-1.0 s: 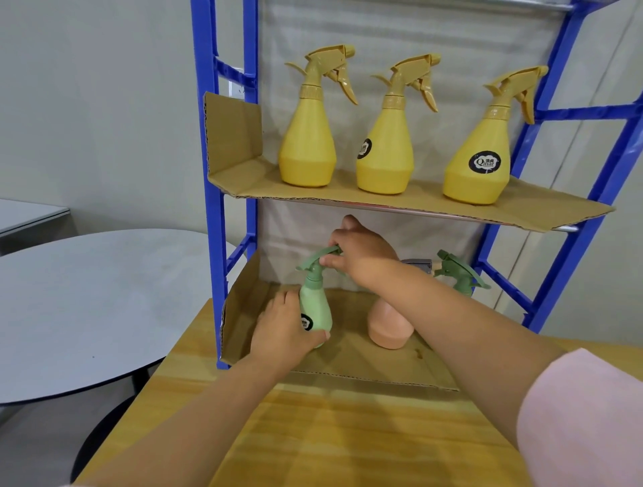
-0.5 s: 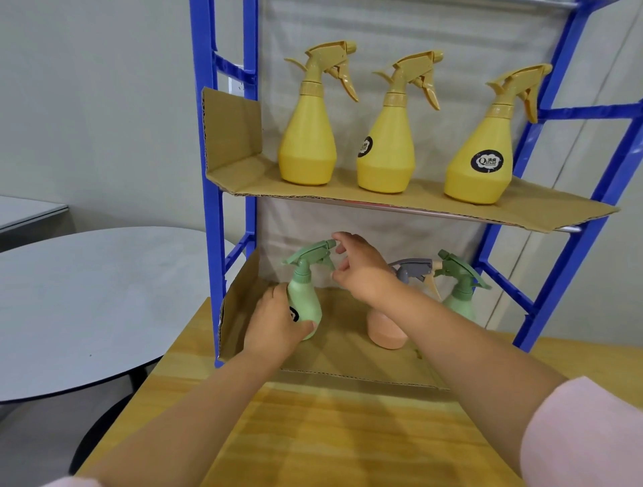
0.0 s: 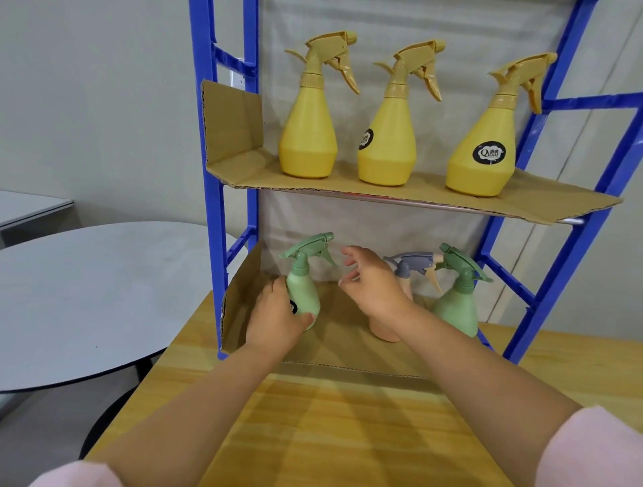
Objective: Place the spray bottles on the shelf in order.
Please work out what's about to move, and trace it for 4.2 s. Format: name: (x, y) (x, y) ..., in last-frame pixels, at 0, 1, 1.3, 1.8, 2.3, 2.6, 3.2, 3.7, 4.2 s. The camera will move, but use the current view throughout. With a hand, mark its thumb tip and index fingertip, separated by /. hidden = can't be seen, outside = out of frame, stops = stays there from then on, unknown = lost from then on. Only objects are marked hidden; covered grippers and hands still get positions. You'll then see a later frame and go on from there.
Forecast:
pink spray bottle with gray nozzle: (396, 301) (390, 301) (384, 300) (376, 298) stops
green spray bottle: (458, 302) (458, 302) (458, 302) (458, 302) (485, 312) (488, 315) (484, 314) (478, 308) (481, 307)
left hand: (312, 313)/(292, 282) (366, 332)/(362, 313) (376, 323)/(361, 293) (373, 323)/(357, 298) (374, 323)/(357, 291) (412, 322)/(421, 302) (464, 343)/(434, 314) (464, 336)/(432, 300) (465, 334)/(438, 302)
right hand: (342, 277)/(341, 247) (406, 250)/(390, 251) (401, 253)/(381, 256) (437, 240)/(413, 226) (462, 267)/(445, 247) (461, 264)/(445, 240) (462, 247)/(450, 252) (465, 262)/(450, 249) (466, 260)/(463, 249)

